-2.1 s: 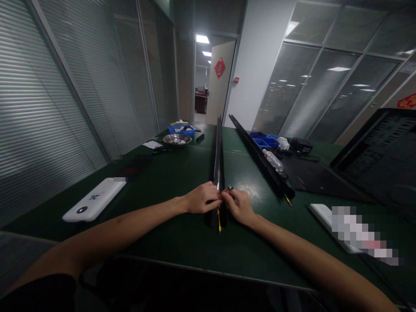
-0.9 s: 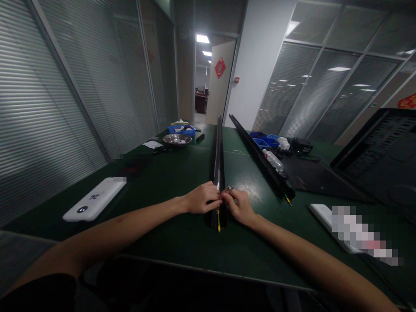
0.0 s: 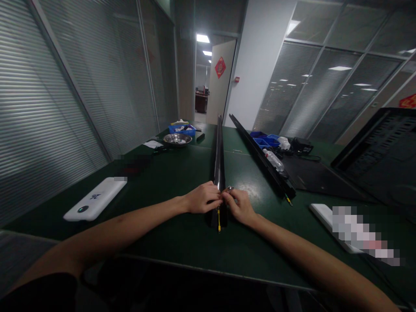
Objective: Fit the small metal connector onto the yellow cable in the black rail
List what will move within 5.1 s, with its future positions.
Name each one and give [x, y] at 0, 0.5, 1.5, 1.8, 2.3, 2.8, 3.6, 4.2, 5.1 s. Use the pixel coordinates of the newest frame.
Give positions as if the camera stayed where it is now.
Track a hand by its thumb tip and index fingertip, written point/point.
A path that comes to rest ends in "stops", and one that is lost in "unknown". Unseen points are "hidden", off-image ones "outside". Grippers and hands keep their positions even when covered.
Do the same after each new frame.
left hand: [221, 203]/[220, 206] [221, 203]/[220, 206] [220, 203]/[220, 206] [221, 203]/[221, 207] [223, 194]/[226, 194] [228, 197]/[230, 201] stops
right hand: [224, 194]/[225, 202] [224, 194]/[224, 202] [226, 192]/[221, 193] [233, 188]/[225, 186] [232, 186]/[224, 181] [232, 184]/[224, 189] [233, 183]/[224, 184] stops

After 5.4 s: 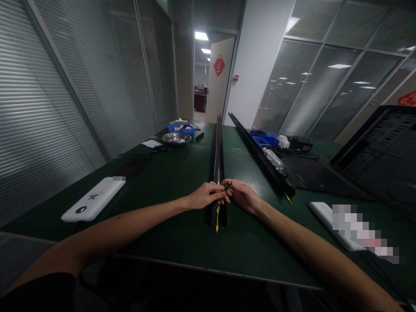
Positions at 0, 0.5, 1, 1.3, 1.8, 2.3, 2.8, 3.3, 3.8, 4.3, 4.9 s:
right hand: [232, 183]/[224, 184] [232, 184]/[223, 185] [232, 183]/[222, 185] [232, 183]/[222, 185] [233, 184]/[223, 186] [232, 185]/[223, 186] [232, 185]/[223, 187] [228, 192]/[223, 190] stops

